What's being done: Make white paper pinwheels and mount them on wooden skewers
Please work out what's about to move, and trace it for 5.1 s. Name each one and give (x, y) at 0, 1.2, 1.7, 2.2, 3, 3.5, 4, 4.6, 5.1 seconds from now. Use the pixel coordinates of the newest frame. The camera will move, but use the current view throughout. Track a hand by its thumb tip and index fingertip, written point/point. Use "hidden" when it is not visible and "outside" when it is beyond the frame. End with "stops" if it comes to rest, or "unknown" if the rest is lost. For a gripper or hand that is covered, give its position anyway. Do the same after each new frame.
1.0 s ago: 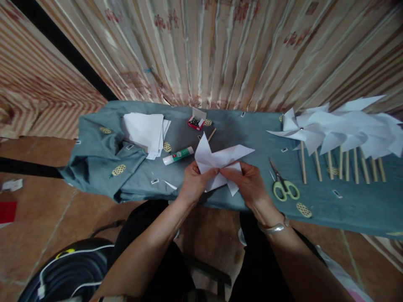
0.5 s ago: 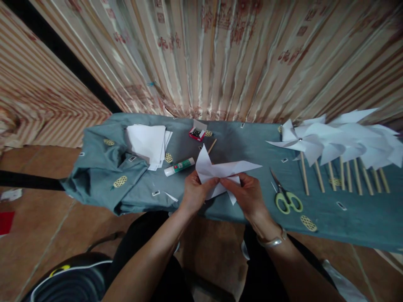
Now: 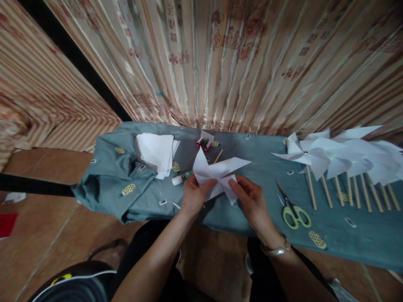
white paper pinwheel: (219, 177) (167, 158) (170, 158) (173, 158) (182, 161) (206, 166) (210, 167) (210, 169) (217, 172)
silver thumbtack: hidden hidden hidden hidden (224, 169) (236, 192) (239, 188) (236, 192) (239, 196)
left hand: (218, 179)/(212, 174) (167, 161)/(164, 156) (170, 162)/(166, 156) (172, 162)/(170, 158) (182, 164)/(178, 159) (207, 169)/(201, 166) (211, 171)/(205, 166) (211, 172)/(205, 167) (217, 175)/(211, 169)
right hand: (228, 181)/(224, 182) (204, 143)/(203, 144) unknown

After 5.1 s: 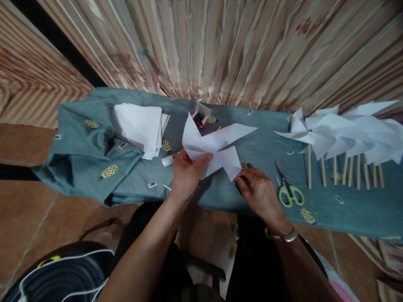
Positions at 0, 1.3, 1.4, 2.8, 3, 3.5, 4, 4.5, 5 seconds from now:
white paper pinwheel: (213, 151) (232, 164) stops
left hand: (214, 154)/(206, 147) (236, 169)/(228, 161) (236, 169)/(228, 161) (236, 171)/(231, 162) (236, 171)/(231, 162) (236, 172)/(230, 164) (238, 173)/(229, 161) (238, 173)/(229, 160) (239, 173)/(230, 164)
right hand: (239, 175)/(235, 178) (242, 174)/(236, 174) (242, 174)/(236, 174) (238, 176)/(236, 176) (238, 176)/(236, 177) (237, 176)/(235, 176) (236, 175)/(237, 174) (236, 173)/(251, 150) (236, 173)/(250, 149)

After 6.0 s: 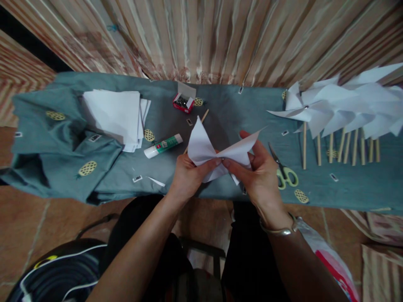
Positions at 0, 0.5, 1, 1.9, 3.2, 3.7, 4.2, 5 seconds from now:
white paper pinwheel: (220, 156) (220, 155) (220, 155) (220, 156) (232, 163) (245, 169) (257, 173) (274, 182)
wooden skewer: (205, 117) (205, 117) (205, 117) (205, 117) (201, 123) (222, 136) (240, 152) (251, 165)
silver thumbtack: (222, 159) (222, 160) (222, 159) (222, 160) (235, 166) hidden hidden hidden
left hand: (223, 160)/(219, 155) (223, 160)/(218, 154) (222, 159)/(218, 153) (221, 160)/(219, 157) (199, 145)/(205, 132) (213, 144)/(218, 136) (229, 163)/(228, 163) (231, 177)/(239, 174)
right hand: (222, 160)/(239, 133) (223, 160)/(237, 137) (222, 159)/(236, 138) (222, 159)/(231, 146) (238, 164)/(246, 148) (253, 170)/(260, 152) (266, 176)/(276, 150) (276, 182)/(290, 160)

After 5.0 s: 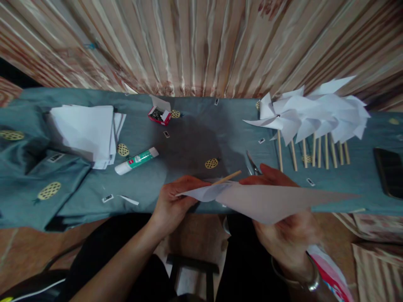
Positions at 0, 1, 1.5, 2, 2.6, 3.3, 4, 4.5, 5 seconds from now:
white paper pinwheel: (242, 198) (240, 197) (242, 198) (238, 197) (228, 194) (222, 194) (220, 203) (211, 188) (197, 157)
wooden skewer: (217, 182) (219, 185) (219, 186) (215, 186) (209, 190) (209, 190) hidden hidden hidden
silver thumbtack: hidden hidden hidden hidden hidden hidden hidden (213, 187) (197, 157)
left hand: (204, 193)/(211, 189) (209, 195)/(212, 190) (207, 193)/(211, 191) (199, 196)/(208, 193) (191, 199)/(204, 199) (188, 202)/(201, 200) (191, 214)/(201, 219) (193, 219)/(193, 219) (187, 194)/(184, 184)

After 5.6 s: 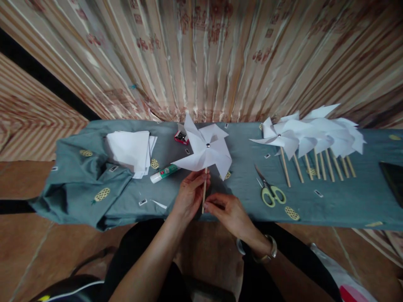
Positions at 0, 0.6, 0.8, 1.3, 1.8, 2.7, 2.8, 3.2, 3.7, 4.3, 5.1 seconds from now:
white paper pinwheel: (208, 146) (220, 140) (219, 140) (223, 143) (226, 140) (227, 142) (228, 142) (230, 143) (231, 146) (231, 145) (228, 144)
wooden skewer: (205, 186) (215, 177) (215, 177) (217, 180) (218, 175) (219, 178) (218, 187) (219, 188) (220, 183) (220, 181) (220, 179)
silver thumbtack: (208, 146) (220, 140) (219, 140) (223, 143) (226, 140) (227, 142) (228, 142) (230, 143) (231, 146) (231, 145) (228, 144)
left hand: (210, 176)/(206, 171) (218, 181)/(215, 176) (219, 182)/(216, 177) (221, 182)/(217, 178) (221, 179)/(218, 176) (222, 181)/(221, 177) (222, 181)/(221, 178) (223, 182)/(224, 182) (223, 185)/(220, 181) stops
right hand: (204, 204)/(202, 207) (211, 198)/(210, 204) (214, 197)/(212, 200) (255, 164)/(249, 165) (250, 158)/(244, 159) (235, 167)/(234, 177) (232, 168)/(231, 178) (224, 172)/(226, 184) (260, 154)/(261, 151) (251, 161)/(254, 157) (237, 168)/(239, 174)

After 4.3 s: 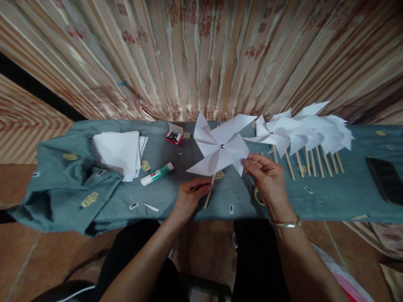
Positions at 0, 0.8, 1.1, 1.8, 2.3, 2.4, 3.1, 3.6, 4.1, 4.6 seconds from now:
white paper pinwheel: (222, 146) (219, 145) (218, 144) (221, 147) (219, 145) (221, 147) (220, 146) (216, 144) stops
silver thumbtack: (222, 146) (219, 145) (218, 144) (221, 147) (219, 145) (221, 147) (220, 146) (216, 144) stops
right hand: (242, 162)/(246, 158) (228, 170)/(230, 175) (226, 171)/(227, 175) (215, 177)/(216, 181) (256, 160)/(257, 163) (259, 156)/(262, 153) (241, 164)/(244, 164) (234, 169)/(236, 171) (223, 174)/(225, 176) (215, 177)/(216, 180)

